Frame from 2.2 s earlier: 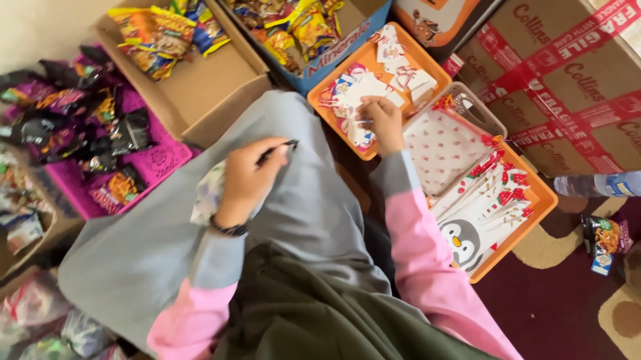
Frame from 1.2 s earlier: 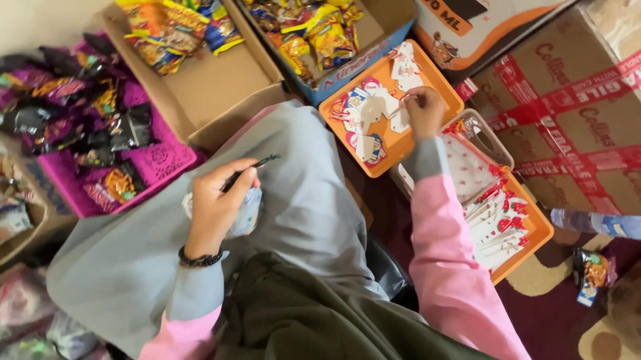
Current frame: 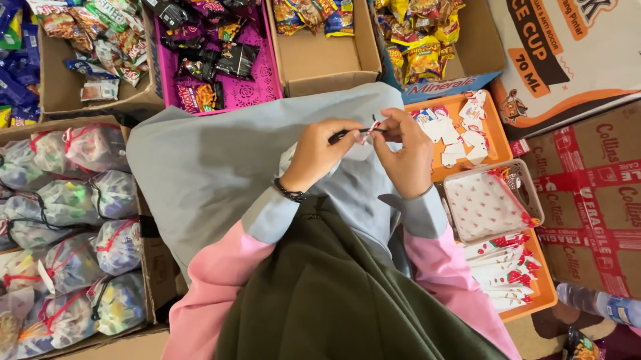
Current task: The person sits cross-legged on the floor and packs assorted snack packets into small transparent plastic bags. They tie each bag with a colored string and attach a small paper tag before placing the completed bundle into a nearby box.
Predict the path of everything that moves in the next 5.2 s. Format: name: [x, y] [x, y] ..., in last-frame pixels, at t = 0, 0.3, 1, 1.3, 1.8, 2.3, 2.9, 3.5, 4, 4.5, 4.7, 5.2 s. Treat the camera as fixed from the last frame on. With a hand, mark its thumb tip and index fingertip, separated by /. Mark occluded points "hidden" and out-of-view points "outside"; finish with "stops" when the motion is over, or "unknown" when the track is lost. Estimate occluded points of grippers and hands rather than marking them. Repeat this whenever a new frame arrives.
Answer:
filled snack bag with black drawstring: [312, 163] [330, 142] [377, 164] [389, 156] [391, 172] [379, 161] [371, 166] [371, 150] [364, 152] [332, 136] [228, 127] [52, 210]
small white paper tag: [369, 136] [408, 117] hidden hidden hidden hidden hidden hidden hidden hidden hidden hidden
left hand: [356, 132]/[365, 125] [313, 114]/[318, 106] [357, 127]/[356, 137] [370, 89]/[373, 117] [406, 114]/[436, 85] [401, 114]/[409, 99] [391, 114]/[398, 95] [359, 109]/[373, 103] [379, 164]/[371, 116] [342, 144]/[316, 103] [239, 138]/[191, 109] unknown
right hand: [376, 132]/[383, 111] [414, 115]/[412, 111] [494, 123]/[494, 132] [529, 105]/[509, 124] [460, 115]/[456, 93] [432, 113]/[436, 94] [422, 123]/[421, 110] [487, 115]/[473, 118] [469, 114]/[453, 114] [428, 123]/[417, 119] [423, 128]/[427, 118] [387, 125]/[405, 114]

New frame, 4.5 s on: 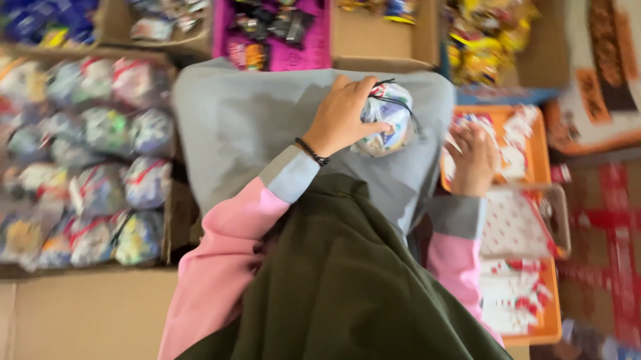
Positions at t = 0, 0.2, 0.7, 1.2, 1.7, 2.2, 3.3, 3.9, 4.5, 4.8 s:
filled snack bag with black drawstring: [384, 120] [289, 86] [106, 127] outside hidden hidden hidden hidden hidden hidden
pink-patterned bag with red drawstring: [513, 223] [513, 223] [513, 223] [513, 223] [513, 223] [513, 223] outside [432, 98] [397, 112] [396, 112]
left hand: [391, 130]/[377, 83] [296, 99]/[258, 60] unknown
right hand: [480, 131]/[469, 125] [470, 136]/[477, 128] [433, 126]/[454, 118] [434, 132]/[455, 124] [442, 147]/[461, 140] [543, 234]/[548, 230] [567, 180]/[594, 178] [389, 134]/[403, 144] [411, 138]/[418, 132] [420, 140]/[425, 132]

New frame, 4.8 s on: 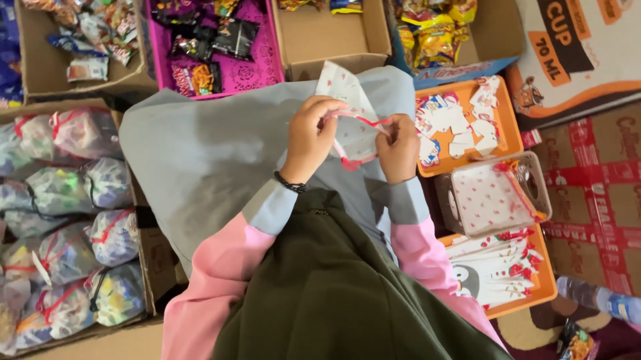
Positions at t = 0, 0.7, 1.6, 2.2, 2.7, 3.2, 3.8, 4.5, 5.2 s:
pink-patterned bag with red drawstring: [349, 115] [190, 45] [125, 41] [238, 37] [235, 40] [267, 50] [294, 71] [280, 45] [236, 54]
purple and black Twistko snack packet: [196, 79] hidden [216, 65] [276, 48] [297, 58] [280, 62] [298, 74] [268, 10] [229, 3]
left hand: [331, 116]/[343, 104] [148, 58]/[161, 37] [107, 60]/[82, 19] [244, 57]/[236, 27] [269, 76]/[270, 28] [297, 96]/[313, 63] [282, 90]/[302, 52] [251, 48]/[264, 14] [209, 55]/[216, 21]
right hand: [384, 132]/[387, 124] [271, 63]/[271, 62] [231, 76]/[241, 70] [296, 81]/[307, 64] [311, 82]/[330, 81] [308, 94]/[307, 88] [314, 112]/[299, 97] [382, 38]/[379, 29] outside

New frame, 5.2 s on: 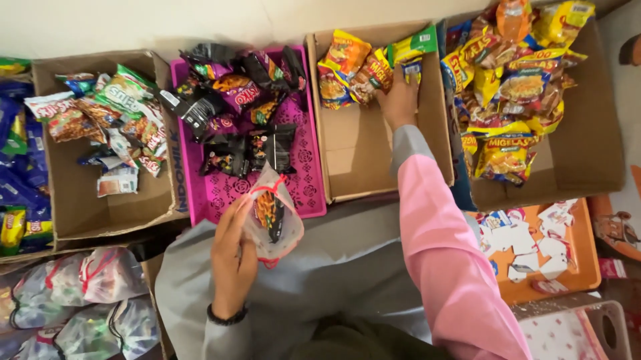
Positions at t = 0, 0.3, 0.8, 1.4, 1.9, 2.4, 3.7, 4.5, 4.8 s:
pink-patterned bag with red drawstring: [271, 216] [286, 218] [289, 266] [310, 313] [321, 273] [339, 290] [306, 260] [287, 270] [253, 234]
purple and black Twistko snack packet: [268, 213] [276, 217] [271, 266] [288, 315] [292, 267] [317, 281] [305, 266] [297, 267] [255, 228]
yellow and brown Migelas packet: [373, 75] [376, 101] [412, 191] [352, 285] [340, 302] [332, 310] [288, 286] [265, 307] [218, 267]
left hand: [242, 240]/[251, 203] [259, 237]/[268, 205] [265, 276]/[274, 264] [360, 346]/[388, 345] [302, 293]/[242, 242] [323, 321]/[281, 252] [289, 272]/[266, 244] [244, 330]/[206, 317] [144, 275]/[115, 271]
right hand: [376, 91]/[400, 62] [373, 115]/[383, 111] [413, 189]/[413, 181] [374, 281]/[378, 279] [349, 295]/[350, 268] [347, 292]/[349, 265] [372, 307]/[380, 288] [319, 266]/[301, 256] [288, 254]/[268, 223]

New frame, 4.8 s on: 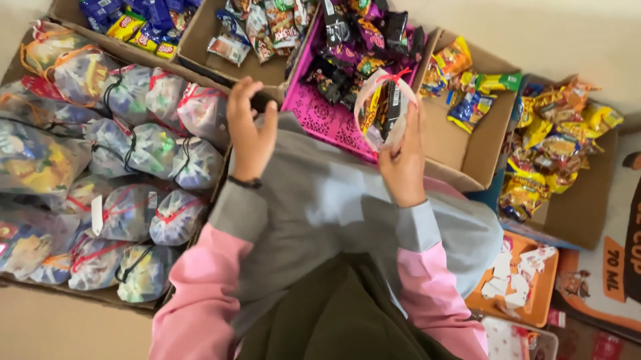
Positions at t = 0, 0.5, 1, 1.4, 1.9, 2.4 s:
pink-patterned bag with red drawstring: [384, 112] [357, 98] [357, 99] [373, 122] [358, 162] [354, 165]
purple and black Twistko snack packet: [390, 108] [362, 97] [358, 100] [359, 114] [361, 136] [359, 147]
yellow and brown Migelas packet: [372, 108] [346, 101] [346, 98] hidden hidden hidden
white and green snack packet: [228, 50] [224, 43] [261, 42] [362, 109] [357, 164] [352, 173]
left hand: [275, 102]/[263, 82] [240, 55]/[228, 40] [266, 62]/[249, 41] [337, 139]/[353, 98] [329, 180]/[352, 151] [335, 171]/[347, 153]
right hand: [389, 147]/[414, 102] [369, 128]/[378, 89] [368, 129]/[379, 87] [365, 151]/[389, 107] [363, 193]/[382, 136] [363, 198]/[378, 144]

